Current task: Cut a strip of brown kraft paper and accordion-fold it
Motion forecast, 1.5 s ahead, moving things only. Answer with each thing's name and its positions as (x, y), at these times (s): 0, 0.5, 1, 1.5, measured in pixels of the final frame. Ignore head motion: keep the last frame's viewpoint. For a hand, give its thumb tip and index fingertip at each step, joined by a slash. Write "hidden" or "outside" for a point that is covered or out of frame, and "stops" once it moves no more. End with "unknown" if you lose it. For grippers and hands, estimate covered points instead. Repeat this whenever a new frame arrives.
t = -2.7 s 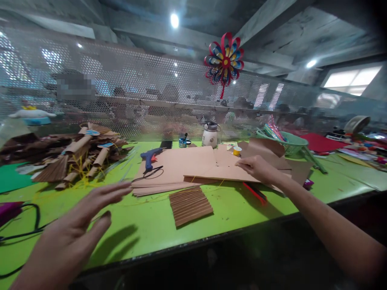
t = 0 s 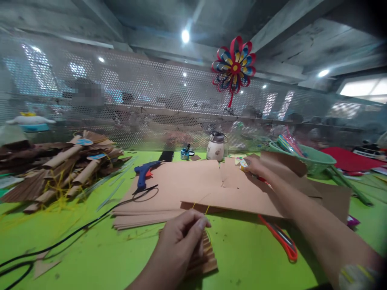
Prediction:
spool of yellow string: (244, 164) (234, 162) (251, 233) hidden
left hand: (208, 220)/(209, 231) (186, 193)/(190, 197) (215, 211)/(219, 226) (194, 269)/(195, 282)
right hand: (243, 167)/(242, 161) (235, 164)/(228, 151) (249, 221)/(225, 165) unknown

